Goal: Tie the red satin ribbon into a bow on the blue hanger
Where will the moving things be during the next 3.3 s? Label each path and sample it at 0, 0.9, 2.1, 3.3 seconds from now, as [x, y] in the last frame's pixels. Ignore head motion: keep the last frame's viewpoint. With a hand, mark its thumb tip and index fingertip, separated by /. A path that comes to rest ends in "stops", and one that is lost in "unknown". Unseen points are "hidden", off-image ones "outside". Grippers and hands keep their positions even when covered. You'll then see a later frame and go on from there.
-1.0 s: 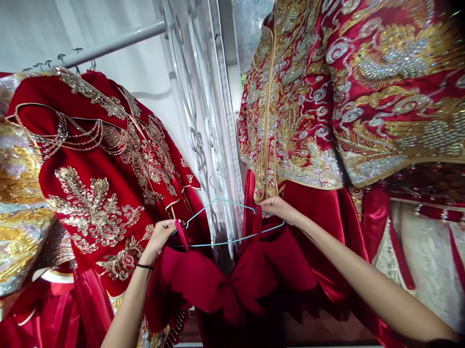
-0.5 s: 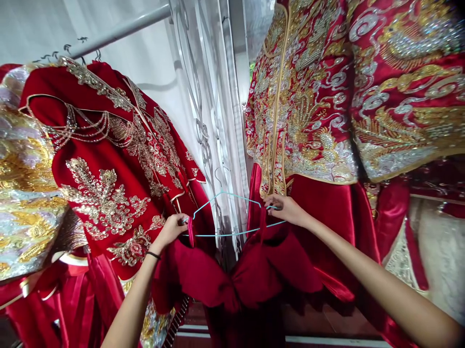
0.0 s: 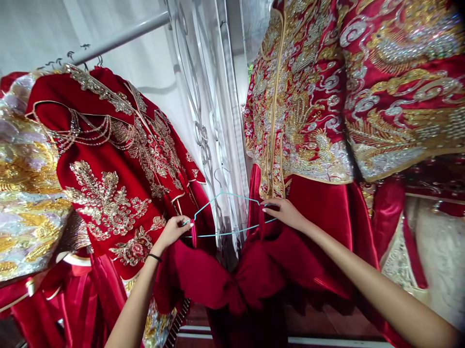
right hand: [264, 210]/[260, 207] [288, 226]/[292, 233] [277, 200]/[285, 206] [260, 200]/[264, 208]

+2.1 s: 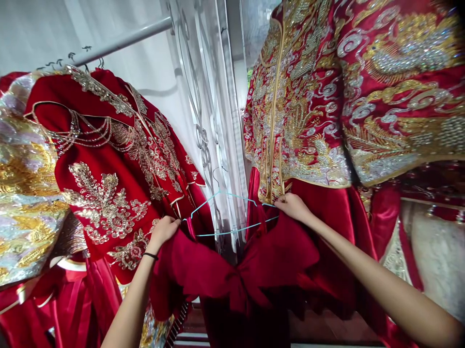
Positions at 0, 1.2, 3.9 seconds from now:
left hand: [178, 222]/[176, 231] [192, 219]/[188, 227] [181, 282]/[182, 282]
right hand: [276, 203]/[285, 209] [260, 203]/[263, 212] [281, 256]/[278, 261]

